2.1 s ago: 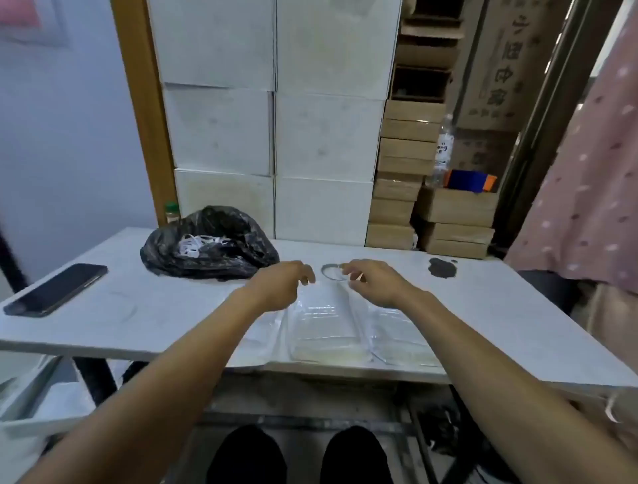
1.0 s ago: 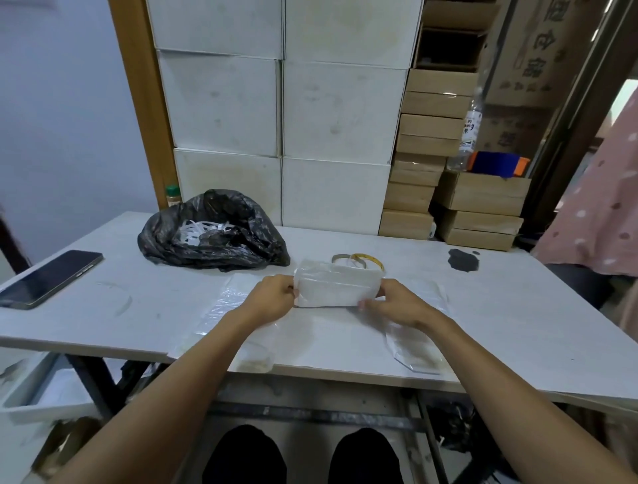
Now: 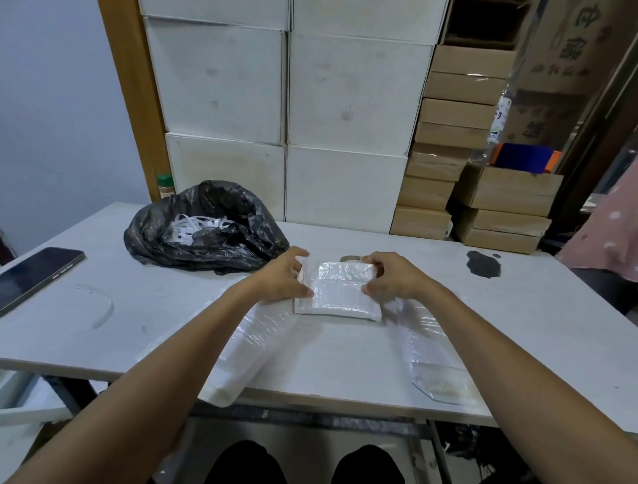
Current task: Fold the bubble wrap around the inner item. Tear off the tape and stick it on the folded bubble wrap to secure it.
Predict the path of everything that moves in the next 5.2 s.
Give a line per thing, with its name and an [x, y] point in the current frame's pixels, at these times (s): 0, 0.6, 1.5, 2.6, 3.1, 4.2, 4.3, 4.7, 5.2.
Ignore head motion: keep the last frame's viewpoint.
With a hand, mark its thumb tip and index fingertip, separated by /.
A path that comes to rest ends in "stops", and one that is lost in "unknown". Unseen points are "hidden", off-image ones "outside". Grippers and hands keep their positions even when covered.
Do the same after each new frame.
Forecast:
white bubble wrap pouch: [339, 289] [346, 302] [339, 294] stops
tape roll with yellow core: [381, 268] [381, 268] [337, 251] [330, 262] [334, 263] [338, 269] [336, 271] [329, 275] [319, 276]
left hand: [313, 293]/[311, 260] [322, 309]/[339, 290] [315, 288]/[333, 290] [329, 264]/[323, 248] [331, 271]/[339, 269] [336, 274]/[343, 264] [332, 266]/[347, 262] [328, 261]/[337, 268] [318, 247]/[306, 269]
right hand: [364, 292]/[362, 273] [382, 294]/[369, 289] [347, 265]/[348, 271] [327, 283]/[327, 284] [337, 273]/[336, 290] [337, 265]/[325, 271] [334, 268]/[317, 264] [328, 277]/[313, 285] [359, 267]/[352, 270]

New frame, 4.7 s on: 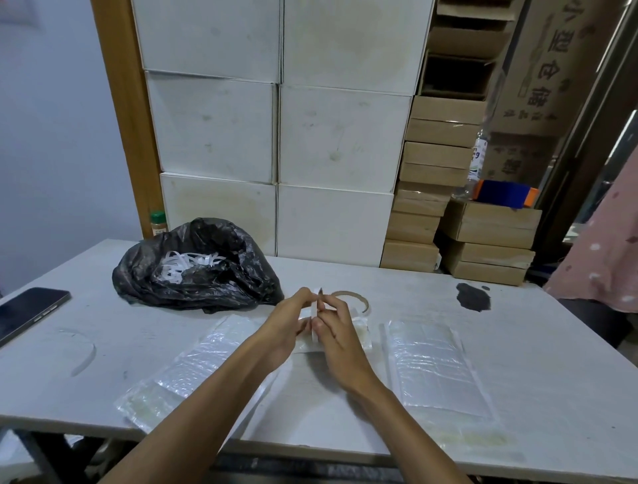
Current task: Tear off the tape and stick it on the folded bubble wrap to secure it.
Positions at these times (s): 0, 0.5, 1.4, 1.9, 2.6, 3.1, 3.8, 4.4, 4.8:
tape roll with yellow core: [318, 312] [308, 314] [332, 310] [326, 305] [318, 294] [321, 303] [325, 323] stops
left hand: [317, 299]/[326, 307] [307, 286]/[294, 309] [338, 311]/[337, 330] [333, 307]/[312, 318] [303, 284]/[322, 290] [304, 299]/[304, 306] [331, 294]/[324, 317] [320, 309]/[318, 324] [325, 310]/[320, 330]
right hand: [316, 316]/[301, 324] [348, 305]/[341, 308] [337, 303]/[326, 311] [343, 305]/[330, 310] [339, 312]/[334, 298] [344, 309]/[331, 305] [344, 320]/[341, 326] [345, 320]/[345, 332] [345, 318]/[349, 331]

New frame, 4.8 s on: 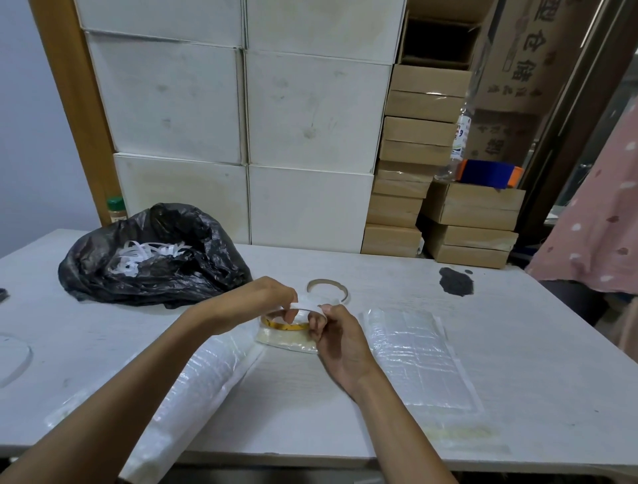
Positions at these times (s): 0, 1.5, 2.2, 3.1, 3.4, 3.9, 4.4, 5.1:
tape roll with yellow core: [294, 317] [293, 321] [280, 279] [274, 285] [290, 300] [293, 257] [294, 275] [290, 269]
left hand: [294, 301]/[290, 323] [276, 314]/[285, 328] [296, 280]/[299, 289] [286, 301]/[280, 308] [292, 305]/[287, 315] [288, 266]/[301, 267] [285, 273]/[294, 274] [285, 279]/[290, 281]
right hand: [318, 309]/[323, 324] [319, 307]/[323, 322] [323, 291]/[314, 292] [292, 317]/[297, 304] [295, 315]/[294, 318] [309, 308]/[310, 307] stops

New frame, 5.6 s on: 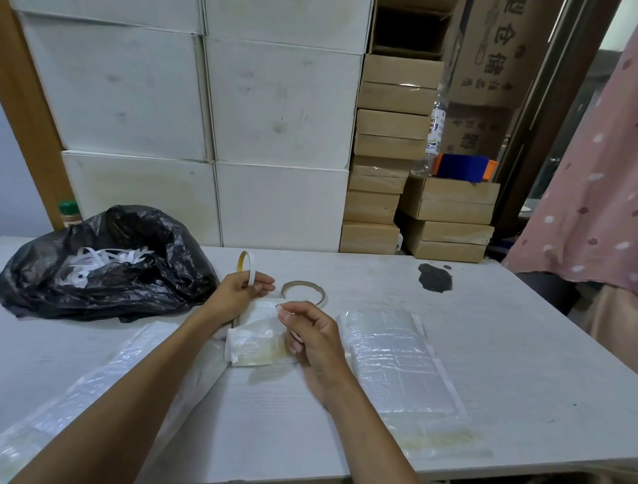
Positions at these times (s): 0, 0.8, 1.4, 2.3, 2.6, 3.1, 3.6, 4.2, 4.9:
white bubble wrap pouch: [261, 337] [261, 337] [261, 337] [261, 337] [261, 337] [268, 334] [276, 330] [266, 335] [265, 334]
tape roll with yellow core: [246, 270] [258, 259] [257, 257] [264, 283] stops
small strip of white tape: [279, 307] [280, 307] [281, 306] [281, 305] [281, 306] [291, 292] [288, 265] [265, 331] hidden
left hand: [260, 285]/[272, 283] [247, 248]/[267, 251] [247, 268]/[269, 256] [269, 267]/[268, 254] [254, 244]/[261, 244] [259, 362]/[259, 343] [251, 334]/[261, 325] [261, 331]/[261, 327] [256, 329]/[257, 337]
right hand: [278, 315]/[279, 309] [279, 315]/[279, 309] [278, 314]/[278, 308] [278, 313]/[279, 308] [279, 313]/[281, 308] [283, 313]/[287, 296] [306, 292]/[292, 266] [278, 328]/[265, 330] [276, 338]/[269, 321]

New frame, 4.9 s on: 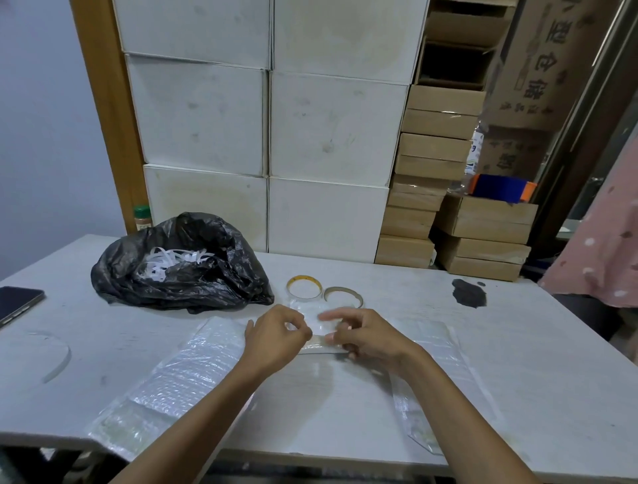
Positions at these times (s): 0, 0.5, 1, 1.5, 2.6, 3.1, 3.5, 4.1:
white bubble wrap pouch: [317, 331] [328, 331] [331, 325] [341, 326] [324, 327] [330, 318] [327, 318] [333, 321]
left hand: [308, 327]/[309, 334] [314, 335]/[312, 337] [317, 340]/[317, 338] [319, 338]/[315, 340] [311, 328]/[306, 324] stops
right hand: [326, 336]/[319, 321] [345, 328]/[351, 320] [349, 323]/[366, 316] [357, 331]/[369, 327] [342, 329]/[336, 327] [316, 330]/[321, 335] [314, 333]/[327, 345] [370, 299]/[367, 304]

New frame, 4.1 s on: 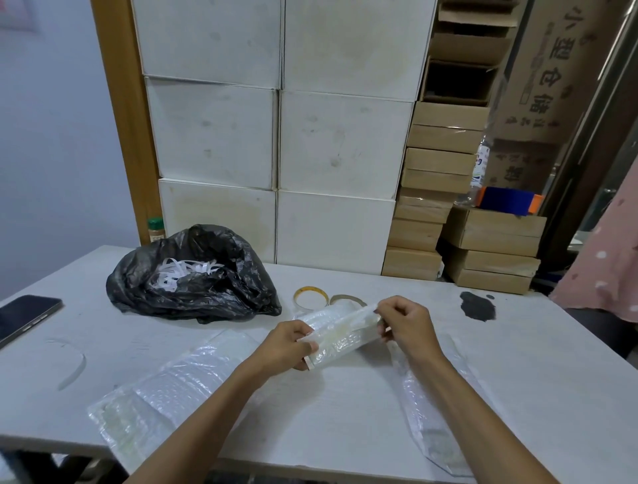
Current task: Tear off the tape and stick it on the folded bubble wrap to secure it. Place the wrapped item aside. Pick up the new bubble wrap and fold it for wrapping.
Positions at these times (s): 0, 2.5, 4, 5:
white bubble wrap pouch: [339, 332] hidden [349, 350] [393, 281]

